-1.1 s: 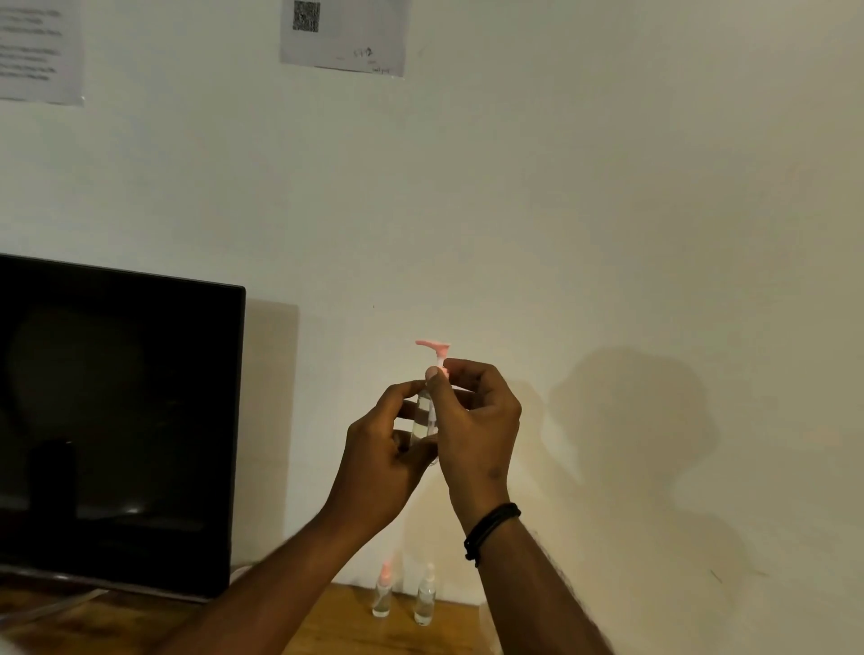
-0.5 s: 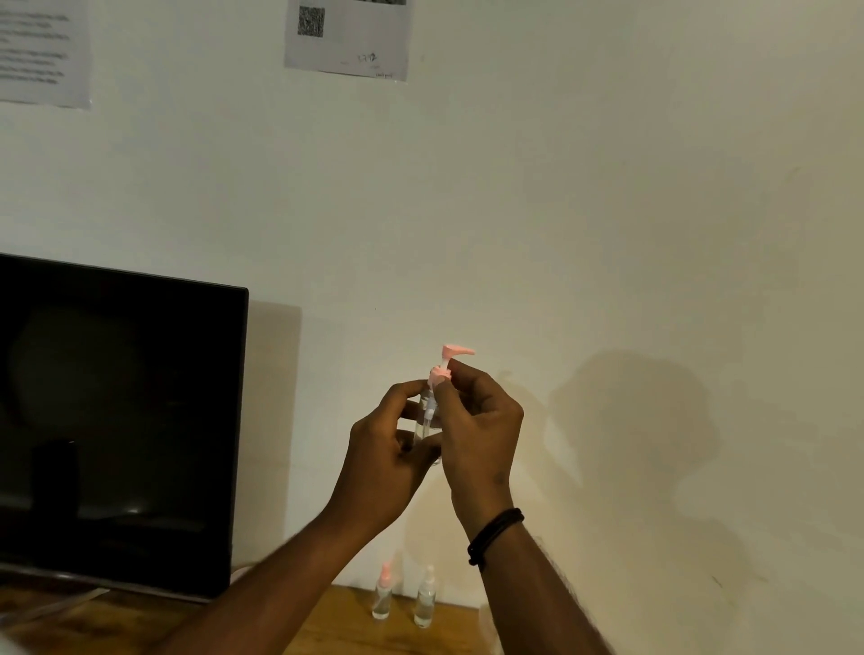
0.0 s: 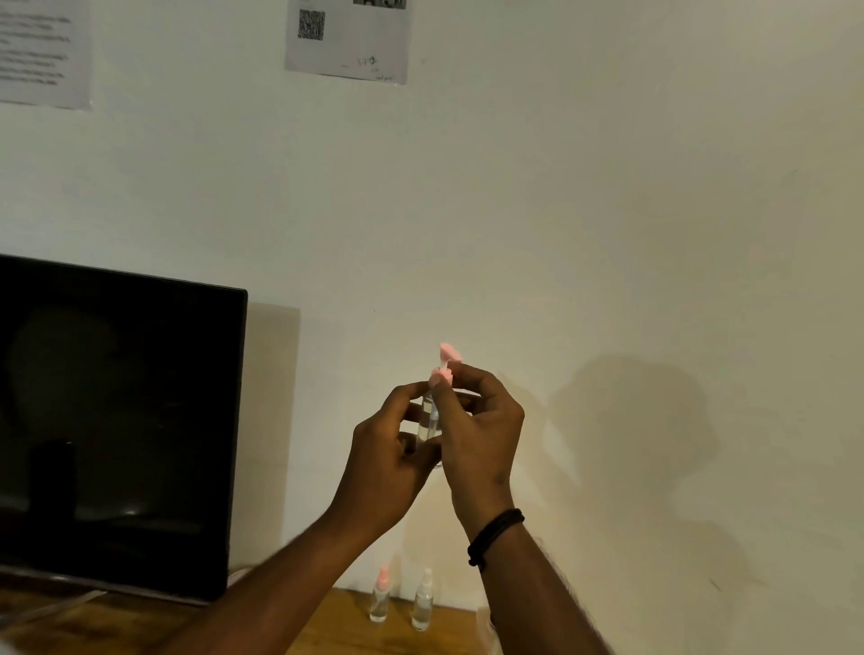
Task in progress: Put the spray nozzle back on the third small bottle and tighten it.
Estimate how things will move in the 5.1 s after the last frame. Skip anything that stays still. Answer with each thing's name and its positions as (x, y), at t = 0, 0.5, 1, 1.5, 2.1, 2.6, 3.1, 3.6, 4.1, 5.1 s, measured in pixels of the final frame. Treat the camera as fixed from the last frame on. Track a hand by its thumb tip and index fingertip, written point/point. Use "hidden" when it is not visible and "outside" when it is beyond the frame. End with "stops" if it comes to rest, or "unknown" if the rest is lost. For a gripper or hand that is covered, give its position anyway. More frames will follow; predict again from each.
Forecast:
small clear bottle: (428, 421) (427, 424) (427, 424) (428, 427) (430, 428) (432, 426) (426, 426) (420, 423) (408, 437) (344, 608)
pink pump nozzle: (445, 363) (444, 365) (444, 366) (442, 369) (446, 372) (449, 371) (439, 370) (437, 369) (429, 391) (348, 578)
left hand: (445, 436)/(436, 384) (445, 439)/(434, 388) (441, 441)/(433, 388) (443, 444)/(436, 391) (444, 443)/(437, 393) (443, 442)/(437, 392) (436, 447)/(431, 393) (430, 439)/(427, 393) (428, 458)/(416, 407) (347, 614)/(342, 586)
right hand: (439, 370)/(442, 365) (434, 375)/(446, 370) (432, 375)/(448, 361) (441, 376)/(442, 379) (433, 380)/(443, 377) (439, 380)/(450, 365) (435, 380)/(436, 367) (428, 380)/(429, 384) (417, 399)/(425, 394) (347, 608)/(350, 586)

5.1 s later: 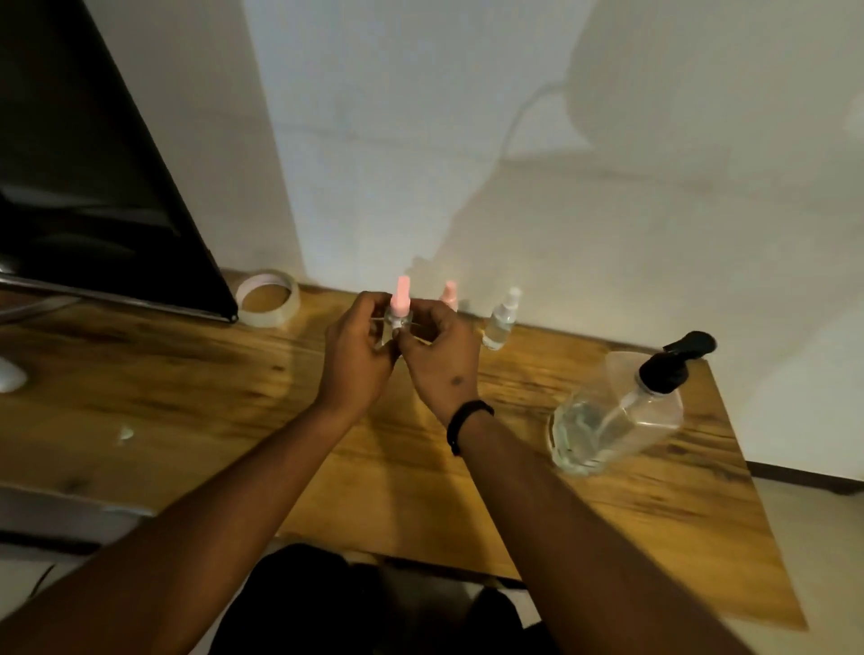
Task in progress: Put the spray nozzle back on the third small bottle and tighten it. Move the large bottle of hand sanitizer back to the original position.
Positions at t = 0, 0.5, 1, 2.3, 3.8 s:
small clear bottle: (398, 328) (395, 312) (396, 311) (403, 314) (403, 314)
large clear sanitizer bottle with black pump: (617, 412) (617, 412) (617, 412) (617, 412) (594, 320)
left hand: (403, 336)/(393, 305) (398, 302)/(390, 289) (390, 310)/(381, 288) (767, 406)/(734, 321) (578, 356)/(564, 315)
right hand: (403, 331)/(405, 305) (401, 313)/(406, 286) (399, 319)/(422, 285) (822, 368)/outside (597, 345)/(621, 321)

